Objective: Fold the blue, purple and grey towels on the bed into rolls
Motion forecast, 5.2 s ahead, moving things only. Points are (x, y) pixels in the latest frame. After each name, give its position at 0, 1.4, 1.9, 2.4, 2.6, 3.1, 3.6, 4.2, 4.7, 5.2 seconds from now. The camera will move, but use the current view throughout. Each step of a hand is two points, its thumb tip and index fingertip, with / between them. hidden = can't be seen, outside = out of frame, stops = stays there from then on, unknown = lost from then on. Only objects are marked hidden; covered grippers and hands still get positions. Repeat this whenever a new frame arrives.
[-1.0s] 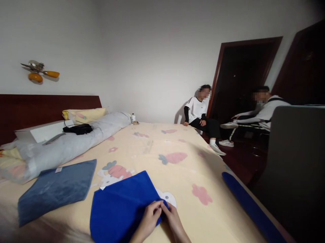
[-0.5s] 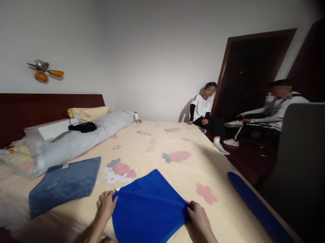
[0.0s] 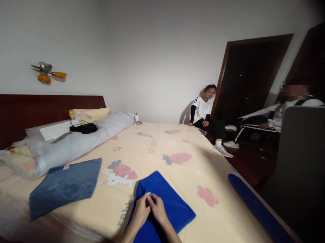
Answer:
bright blue towel: (160, 206) (155, 212) (163, 202) (166, 197) (166, 197) (168, 196) (168, 198) (167, 197) (168, 201) (168, 201)
right hand: (147, 196)/(146, 201) (195, 195)/(193, 195) (223, 191)/(219, 190) (218, 178)/(216, 179) (219, 188)/(217, 190) (214, 180)/(214, 176) (226, 214)/(231, 223) (238, 218)/(240, 220) unknown

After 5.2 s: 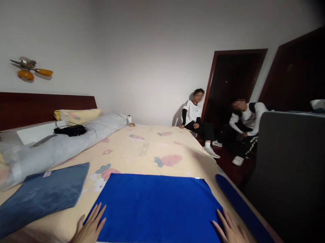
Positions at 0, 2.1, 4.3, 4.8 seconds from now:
left hand: (105, 219)/(107, 205) (111, 217)/(115, 201) (162, 181)/(162, 178) (161, 175)/(159, 172)
right hand: (210, 223)/(210, 211) (198, 219)/(197, 205) unknown

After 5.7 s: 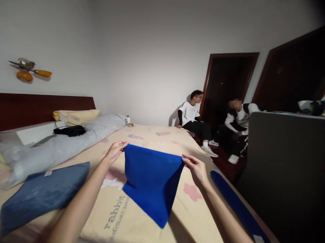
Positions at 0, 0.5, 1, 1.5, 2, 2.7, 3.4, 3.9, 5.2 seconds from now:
bright blue towel: (153, 180) (153, 175) (152, 173) (153, 173) (156, 148) (154, 195) stops
left hand: (129, 144)/(129, 144) (126, 147)/(126, 143) (126, 149)/(124, 149) (131, 143)/(129, 144) (132, 140)/(132, 139) (120, 219)/(125, 217) (145, 210)/(146, 196) (147, 200)/(150, 187) (149, 182)/(151, 174)
right hand: (182, 158)/(182, 156) (183, 147)/(182, 146) (181, 148)/(186, 154) (178, 139)/(179, 145) (182, 139)/(180, 141) (184, 224)/(184, 231) (157, 214)/(160, 199) (155, 201)/(155, 191) (157, 182)/(156, 176)

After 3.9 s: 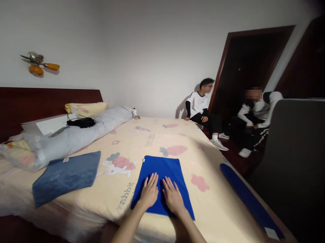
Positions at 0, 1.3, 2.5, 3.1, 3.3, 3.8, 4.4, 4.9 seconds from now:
left hand: (155, 187)/(157, 176) (157, 171)/(158, 165) (150, 165)/(148, 159) (156, 202)/(159, 188) (143, 205)/(148, 192) (129, 207)/(140, 203) (131, 200)/(135, 199) (134, 198)/(143, 187)
right hand: (163, 190)/(162, 180) (164, 172)/(163, 166) (174, 167)/(178, 162) (166, 201)/(166, 187) (177, 208)/(176, 191) (190, 219)/(186, 211) (190, 208)/(188, 208) (184, 204)/(180, 193)

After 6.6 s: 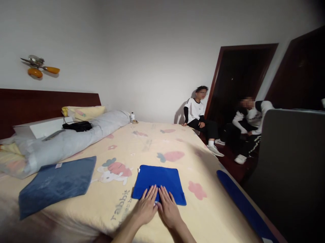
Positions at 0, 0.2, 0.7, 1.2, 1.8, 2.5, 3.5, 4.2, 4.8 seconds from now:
bright blue towel: (159, 184) (159, 184) (158, 185) (158, 193) (158, 192) (158, 187) (157, 184) (158, 186) (160, 190)
left hand: (156, 204)/(159, 188) (146, 203)/(151, 189) (130, 199)/(140, 195) (131, 197)/(135, 191) (145, 208)/(150, 192) (134, 188)/(137, 185) (141, 190)/(147, 179) (132, 192)/(143, 185) (136, 201)/(143, 192)
right hand: (159, 203)/(157, 189) (169, 206)/(168, 192) (184, 203)/(178, 199) (185, 198)/(182, 193) (171, 210)/(169, 194) (183, 191)/(180, 184) (175, 192)/(172, 181) (184, 196)/(174, 186) (182, 184)/(180, 180)

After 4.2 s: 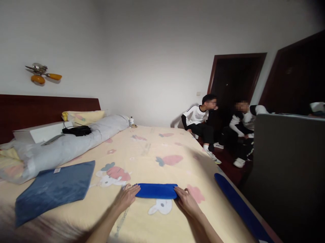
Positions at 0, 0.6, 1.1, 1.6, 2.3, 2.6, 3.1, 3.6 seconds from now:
bright blue towel: (157, 191) (159, 194) (176, 207) (207, 178) (219, 200) (221, 204) stops
grey-blue towel: (56, 189) (56, 189) (56, 189) (56, 189) (56, 189) (56, 189) (59, 186) (69, 191)
left hand: (130, 197)/(142, 190) (135, 206)/(142, 196) (169, 237)/(169, 229) (164, 235)/(167, 218) (163, 234)/(168, 224) (159, 234)/(164, 231) (83, 193)/(81, 192) (100, 175)/(102, 172)
right hand: (183, 200)/(173, 190) (180, 188)/(178, 184) (171, 177)/(165, 172) (205, 149)/(202, 147) (241, 233)/(224, 220) outside/(230, 232) unknown

